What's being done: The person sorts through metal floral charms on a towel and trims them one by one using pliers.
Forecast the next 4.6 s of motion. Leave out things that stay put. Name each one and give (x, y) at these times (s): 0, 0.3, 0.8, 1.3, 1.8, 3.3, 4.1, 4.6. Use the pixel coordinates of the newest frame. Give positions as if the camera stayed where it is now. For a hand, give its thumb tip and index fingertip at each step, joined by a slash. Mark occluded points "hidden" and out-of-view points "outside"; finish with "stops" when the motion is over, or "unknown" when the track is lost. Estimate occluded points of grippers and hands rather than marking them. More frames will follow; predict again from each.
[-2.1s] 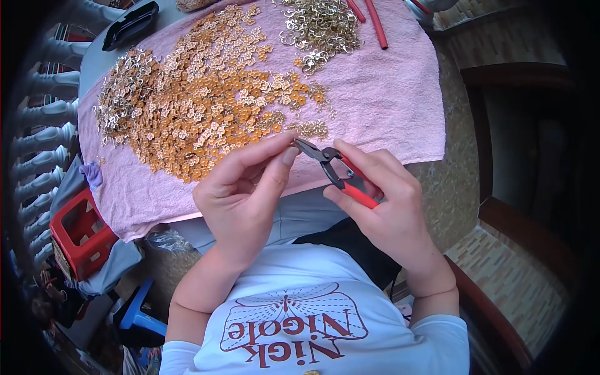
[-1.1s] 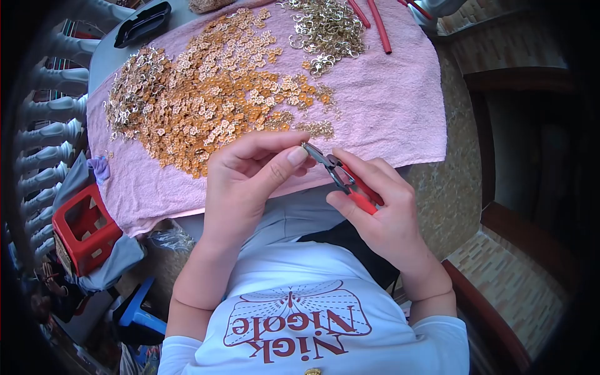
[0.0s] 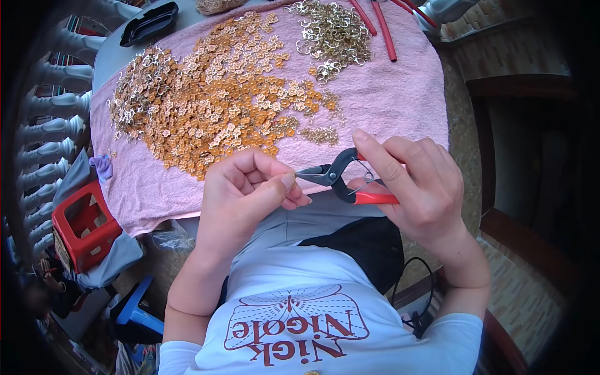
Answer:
red-handled spring pliers: (343, 176) (344, 176) (353, 177) (351, 183) (386, 143) (336, 161) (345, 170) (345, 172)
orange flower charm: (293, 174) (296, 164) (306, 167) (313, 168) (354, 115) (295, 139) (300, 160) (300, 166)
left hand: (289, 183)/(294, 173) (292, 174)/(295, 157) (296, 172)/(301, 155) (310, 173)/(313, 158) (294, 49)/(293, 39) (277, 144)/(283, 120) (289, 154)/(300, 150) (290, 162)/(301, 161)
right hand: (367, 176)/(362, 136) (363, 181)/(359, 140) (367, 183)/(366, 141) (354, 198)/(358, 153) (379, 163)/(390, 118) (347, 186)/(343, 137) (356, 180)/(354, 135) (356, 179)/(350, 139)

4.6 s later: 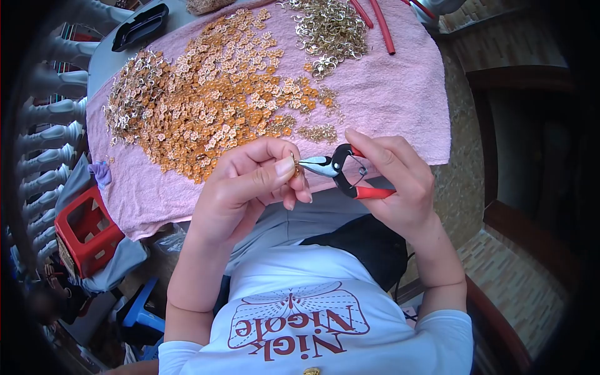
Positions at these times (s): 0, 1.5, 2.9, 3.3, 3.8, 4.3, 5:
red-handled spring pliers: (345, 171) (343, 178) (361, 164) (364, 163) (391, 146) (392, 139) (380, 129)
orange flower charm: (297, 166) (292, 161) (290, 158) (240, 118) (200, 121) hidden hidden
left hand: (286, 164)/(298, 161) (291, 171)/(290, 160) (281, 160)/(286, 148) (215, 130)/(236, 107) (209, 156)/(221, 117) (138, 140)/(142, 105) (252, 129)/(258, 107)
right hand: (357, 176)/(348, 137) (366, 192)/(352, 151) (371, 183)/(368, 134) (369, 182)/(367, 132) (385, 169)/(392, 122) (405, 157)/(406, 117) (407, 142)/(399, 110)

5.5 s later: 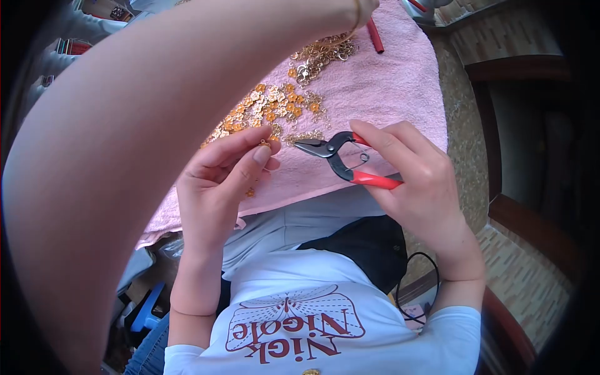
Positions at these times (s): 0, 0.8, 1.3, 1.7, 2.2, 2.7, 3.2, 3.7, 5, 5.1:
red-handled spring pliers: (343, 157) (326, 157) (325, 155) (329, 163) (337, 170) (344, 169) (387, 149) (380, 140) (353, 146) (353, 146)
orange flower charm: (265, 143) (271, 143) (278, 135) (275, 147) (281, 164) (293, 163) (347, 132) (336, 119) (305, 129) (304, 131)
left hand: (264, 153)/(263, 127) (270, 161)/(264, 132) (270, 154)/(269, 127) (276, 161)/(281, 139) (274, 172)/(285, 164) (288, 170)/(297, 156) (305, 81)/(302, 68) (278, 80)/(283, 66) (288, 137)/(292, 111) (289, 136)/(291, 108)
right hand: (371, 171)/(357, 128) (357, 173)/(343, 128) (360, 171)/(347, 125) (362, 177)/(349, 127) (361, 176)/(346, 128) (363, 172)/(352, 135) (391, 157)/(391, 121) (388, 152)/(386, 113) (368, 163)/(356, 119) (368, 163)/(357, 119)

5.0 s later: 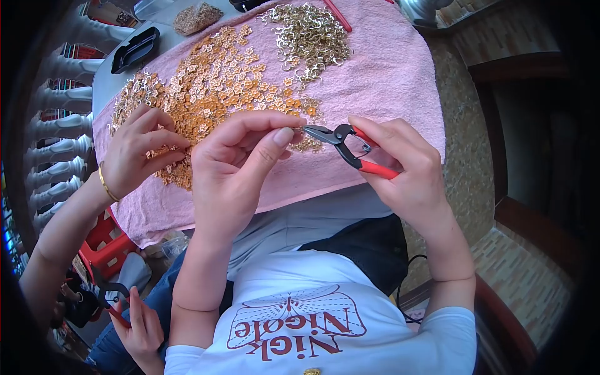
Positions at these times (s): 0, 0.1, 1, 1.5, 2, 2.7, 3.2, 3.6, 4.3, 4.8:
red-handled spring pliers: (350, 146) (350, 146) (348, 154) (332, 148) (325, 150) (328, 154) (331, 160) (328, 159) (435, 96) (434, 96)
orange flower charm: (302, 130) (301, 132) (299, 144) (284, 138) (276, 139) (278, 146) (283, 144) (278, 138) (269, 146) (169, 137)
left hand: (285, 137)/(288, 113) (285, 136)/(288, 110) (284, 147)/(297, 133) (268, 144)/(278, 126) (259, 147)/(273, 126) (263, 154)/(272, 138) (275, 153)/(274, 138) (273, 151)/(270, 133) (258, 150)/(268, 135) (162, 149)/(173, 131)
right hand: (365, 163)/(351, 120) (365, 162)/(352, 120) (367, 162)/(351, 124) (349, 164)/(335, 116) (336, 156)/(324, 117) (337, 160)/(324, 121) (339, 169)/(324, 135) (343, 178)/(329, 134) (412, 104)/(397, 88) (416, 103)/(401, 87)

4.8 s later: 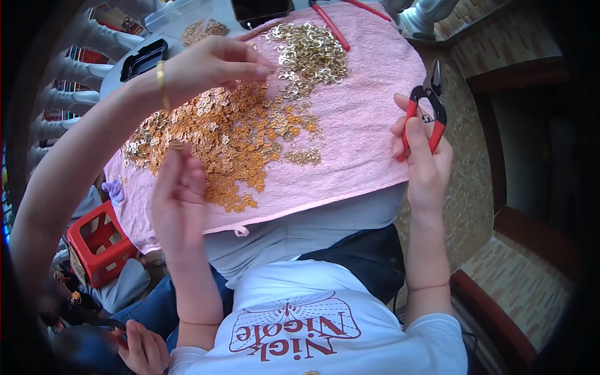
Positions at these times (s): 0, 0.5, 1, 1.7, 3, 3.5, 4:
red-handled spring pliers: (427, 111) (420, 106) (405, 109) (404, 82) (400, 107) (410, 103) (407, 107)
left hand: (169, 158)/(179, 141) (248, 161)/(245, 132) (230, 154)/(229, 146) (224, 160)/(221, 143) (196, 171)/(189, 151) (199, 184)/(194, 172) (251, 179)/(253, 174)
right hand: (409, 118)/(395, 103) (399, 122)/(391, 104) (388, 122)/(391, 89) (382, 94)/(379, 72) (384, 119)/(387, 87) (389, 115)/(391, 86) (389, 116)/(392, 86)

